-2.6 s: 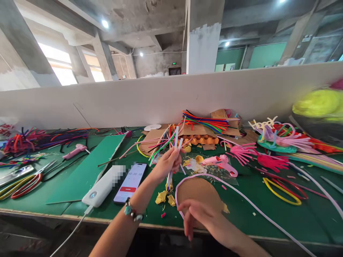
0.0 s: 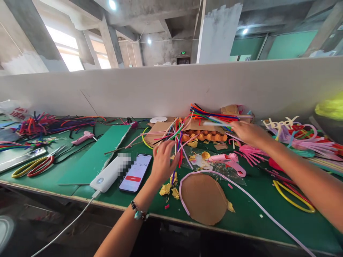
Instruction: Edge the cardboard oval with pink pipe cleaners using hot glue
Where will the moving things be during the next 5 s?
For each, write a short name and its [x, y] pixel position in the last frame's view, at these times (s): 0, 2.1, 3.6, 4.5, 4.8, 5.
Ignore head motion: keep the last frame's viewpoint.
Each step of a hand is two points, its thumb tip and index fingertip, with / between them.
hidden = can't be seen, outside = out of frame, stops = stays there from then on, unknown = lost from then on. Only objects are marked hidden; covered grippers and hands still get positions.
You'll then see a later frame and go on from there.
pink hot glue gun with orange trigger: [228, 160] [228, 160] [252, 157] [237, 164] stops
brown cardboard oval: [204, 198] [204, 198] [202, 212] [197, 199] [195, 203] [195, 203]
long light pink pipe cleaner: [244, 191] [244, 191] [239, 188] [227, 182] [227, 183] [230, 188]
left hand: [178, 154]/[177, 144] [191, 196]/[194, 185] [201, 177]/[201, 181] [194, 177]/[197, 171] [192, 174]/[195, 175] [176, 165]/[177, 168]

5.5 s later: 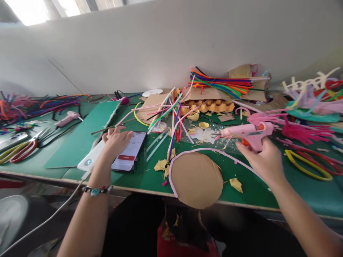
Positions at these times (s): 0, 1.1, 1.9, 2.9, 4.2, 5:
pink hot glue gun with orange trigger: [249, 132] [272, 111] [210, 133] [210, 137] [210, 139] [228, 121]
long light pink pipe cleaner: [238, 162] [245, 188] [221, 185] [219, 187] [220, 192] [232, 176]
left hand: [132, 132]/[135, 137] [195, 161]/[195, 163] [178, 160]/[184, 164] [179, 162]/[182, 167] [178, 164]/[182, 169] [185, 158]/[192, 149]
right hand: [237, 145]/[250, 148] [253, 129]/[263, 128] [212, 143]/[218, 141] [215, 147]/[216, 143] [216, 144]/[217, 141] [221, 136]/[227, 137]

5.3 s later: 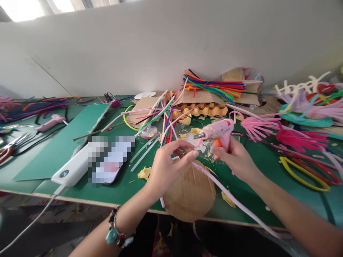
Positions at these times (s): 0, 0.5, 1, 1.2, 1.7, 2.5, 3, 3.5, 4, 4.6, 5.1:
pink hot glue gun with orange trigger: [217, 131] [217, 131] [216, 131] [216, 131] [216, 131] [225, 124] [236, 119] [218, 131] [203, 141] [200, 144] [199, 145]
brown cardboard oval: [189, 191] [189, 191] [189, 191] [189, 191] [189, 191] [189, 191] [189, 191] [185, 187] [183, 192] [184, 195] [183, 196]
long light pink pipe cleaner: [225, 191] [225, 191] [225, 191] [225, 191] [225, 191] [225, 191] [225, 191] [207, 212] [200, 210] [199, 215] [199, 215]
tiny pink pipe cleaner scrap: [200, 143] [199, 145] [197, 143] [197, 144] [196, 144] [179, 143] hidden hidden hidden hidden hidden
left hand: [196, 152]/[195, 151] [198, 148]/[197, 154] [196, 147]/[194, 152] [197, 148]/[193, 151] [198, 148]/[194, 150] [183, 142]/[181, 150] [174, 133]/[177, 121] [169, 175]/[174, 178] [167, 183]/[171, 189] [163, 191]/[170, 192] [162, 191]/[170, 192]
right hand: [209, 146]/[216, 146] [209, 147]/[215, 144] [208, 147]/[213, 144] [208, 147]/[213, 144] [206, 149]/[213, 144] [216, 139]/[219, 140] [223, 132]/[228, 133] [213, 143]/[224, 141] [207, 149]/[213, 147] [206, 150]/[208, 147] [206, 150]/[206, 148]

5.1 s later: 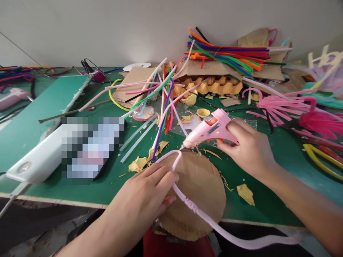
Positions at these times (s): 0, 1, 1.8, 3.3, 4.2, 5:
pink hot glue gun with orange trigger: [210, 129] [210, 129] [212, 128] [214, 127] [216, 127] [220, 127]
right hand: [220, 136]/[220, 134] [222, 137]/[220, 132] [225, 135]/[222, 130] [228, 134]/[226, 131] [231, 133]/[227, 131] [225, 135]/[232, 131]

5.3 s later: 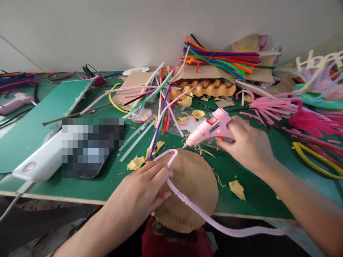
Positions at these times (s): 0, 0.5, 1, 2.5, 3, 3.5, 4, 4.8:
pink hot glue gun with orange trigger: [211, 128] [211, 128] [211, 127] [219, 116] stops
brown cardboard oval: [185, 191] [185, 191] [185, 191] [185, 193] [185, 203] [193, 213] [206, 215] [206, 212]
long light pink pipe cleaner: [212, 223] [212, 223] [212, 223] [236, 218] [246, 213] [258, 201] [262, 199] [243, 186]
left hand: [160, 185]/[170, 180] [159, 186]/[170, 181] [161, 185]/[171, 179] [169, 189]/[177, 170] [172, 193]/[171, 163] [197, 246]/[180, 190] outside/[187, 200] [187, 239]/[185, 199]
right hand: [218, 135]/[223, 131] [219, 135]/[223, 130] [219, 134]/[224, 131] [260, 146]/[257, 127] [189, 174]/[180, 169] [204, 167]/[189, 158] [195, 163]/[194, 165] [191, 158]/[188, 159]

